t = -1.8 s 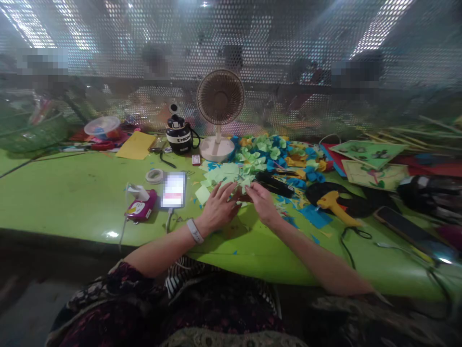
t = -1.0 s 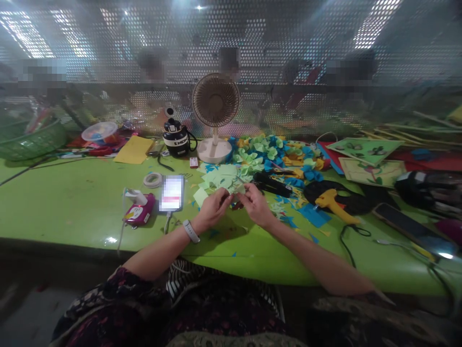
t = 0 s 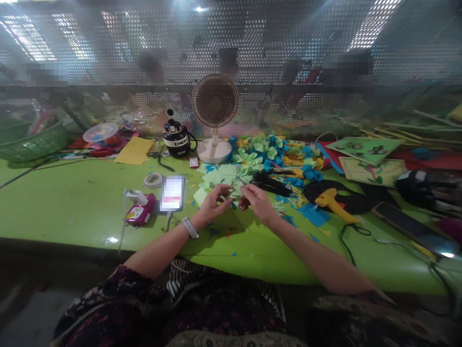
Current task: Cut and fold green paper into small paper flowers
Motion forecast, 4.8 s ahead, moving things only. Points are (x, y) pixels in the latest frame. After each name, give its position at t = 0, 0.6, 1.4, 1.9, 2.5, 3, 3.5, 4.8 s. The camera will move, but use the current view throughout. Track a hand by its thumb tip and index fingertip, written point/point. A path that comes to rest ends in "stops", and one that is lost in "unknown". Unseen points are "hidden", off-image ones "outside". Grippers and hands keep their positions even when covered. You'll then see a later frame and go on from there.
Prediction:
left hand: (233, 199)/(232, 190) (231, 195)/(233, 192) (225, 189)/(227, 183) (230, 195)/(231, 187) (229, 193)/(229, 192) (228, 197)/(235, 191) (230, 201)/(235, 193) (233, 199)/(237, 195)
right hand: (239, 187)/(241, 196) (235, 191)/(237, 198) (243, 186)/(244, 191) (239, 189)/(240, 197) (243, 189)/(241, 195) (240, 196)/(237, 190) (243, 195)/(235, 192) (239, 197)/(233, 194)

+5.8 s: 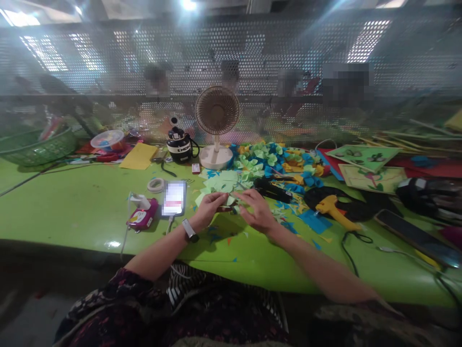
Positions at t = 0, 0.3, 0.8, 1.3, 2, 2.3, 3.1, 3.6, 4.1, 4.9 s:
left hand: (230, 196)/(229, 199) (233, 198)/(231, 203) (234, 200)/(232, 204) (236, 203)/(233, 206) (229, 193)/(228, 198) (229, 193)/(229, 199) (234, 204)/(237, 196) (233, 206)/(235, 203) (236, 204)/(236, 204) (229, 195)/(231, 198)
right hand: (240, 205)/(234, 196) (235, 203)/(240, 208) (234, 203)/(237, 209) (237, 200)/(242, 209) (242, 200)/(242, 197) (243, 200)/(242, 198) (243, 203)/(240, 203) (241, 204)/(235, 202) (237, 206)/(232, 202) (240, 202)/(237, 197)

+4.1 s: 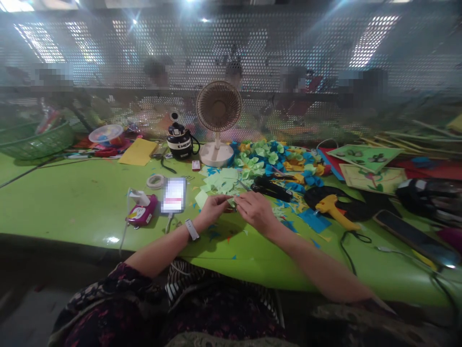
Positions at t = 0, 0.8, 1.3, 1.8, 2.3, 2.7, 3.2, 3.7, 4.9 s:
left hand: (236, 202)/(236, 202) (230, 192)/(231, 195) (233, 194)/(230, 200) (234, 198)/(230, 201) (230, 192)/(227, 198) (230, 200)/(232, 189) (234, 202)/(235, 193) (235, 202)/(233, 203) (235, 212)/(236, 207)
right hand: (237, 203)/(232, 199) (241, 200)/(237, 194) (232, 201)/(236, 207) (230, 207)/(234, 211) (231, 205)/(235, 211) (240, 197)/(243, 204) (243, 197)/(246, 202) (244, 193)/(244, 199) (242, 204)/(247, 209)

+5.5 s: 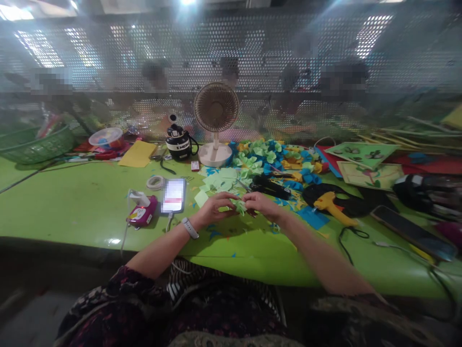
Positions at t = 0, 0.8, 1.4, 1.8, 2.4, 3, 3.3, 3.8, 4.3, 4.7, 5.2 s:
light green paper flower: (240, 205) (234, 199) (233, 198) (234, 195) (235, 197) (235, 198) (233, 197) (232, 198) (234, 199) (233, 196) (234, 194)
left hand: (237, 214)/(234, 210) (230, 199)/(228, 199) (230, 202)/(232, 202) (232, 202)/(231, 197) (230, 203)/(230, 202) (229, 202)/(233, 198) (227, 192)/(228, 195) (232, 201)/(230, 201) (227, 202)/(230, 193) (228, 199)/(227, 191) (221, 186)/(221, 188)
right hand: (244, 207)/(245, 209) (241, 201)/(239, 195) (236, 203)/(234, 199) (238, 200)/(235, 200) (238, 202)/(236, 201) (239, 202)/(236, 201) (240, 202)/(236, 202) (237, 207)/(234, 206) (240, 201)/(240, 203) (239, 201)/(242, 204) (242, 195)/(244, 197)

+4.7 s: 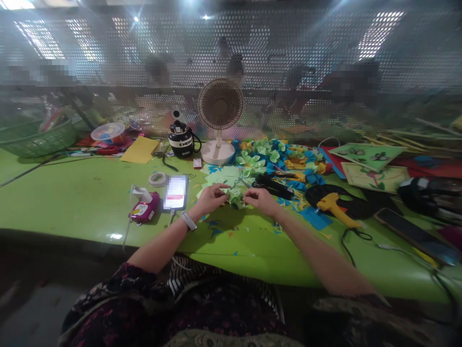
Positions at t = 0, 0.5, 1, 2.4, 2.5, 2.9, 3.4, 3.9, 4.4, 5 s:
light green paper flower: (236, 195) (237, 192) (244, 186) (234, 182) (235, 181) (235, 181) (236, 180) (233, 194) (231, 203) (231, 202)
left hand: (230, 197)/(230, 189) (224, 184)/(223, 186) (241, 209)/(235, 215) (239, 212)/(233, 216) unknown
right hand: (242, 199)/(245, 202) (245, 193)/(247, 196) (246, 188)/(248, 191) (238, 178)/(239, 181) (238, 178)/(239, 181) (238, 179)/(239, 181) (238, 178)/(241, 180) (238, 198)/(240, 199) (238, 205)/(241, 209) (259, 189)/(259, 191)

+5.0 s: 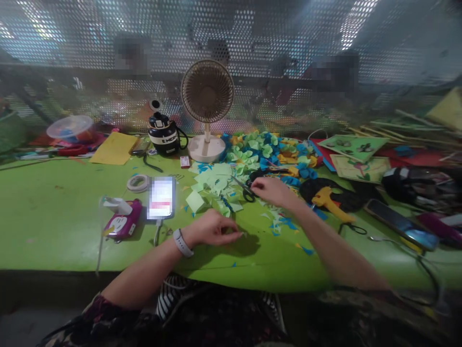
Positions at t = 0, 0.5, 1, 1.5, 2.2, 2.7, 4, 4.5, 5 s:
black-handled scissors: (245, 189) (255, 198) (264, 194) (268, 181) (268, 179) (267, 177) (271, 186) (267, 181) (263, 184)
light green paper square: hidden hidden hidden hidden (225, 173) (224, 176) (220, 184) (236, 181) (233, 182)
left hand: (241, 236)/(235, 239) (221, 185)/(218, 194) (212, 163)/(208, 164) (207, 171)/(206, 169) (233, 190)/(229, 177) (221, 182)/(215, 170) (210, 186)/(205, 180) (227, 193)/(220, 189) (232, 196)/(227, 177)
right hand: (254, 188)/(254, 190) (255, 205)/(256, 196) (261, 202)/(260, 198) (257, 185)/(261, 182) (255, 185)/(260, 181) (255, 183)/(260, 180) (252, 187)/(253, 183) (244, 193)/(250, 181) (242, 195)/(250, 182)

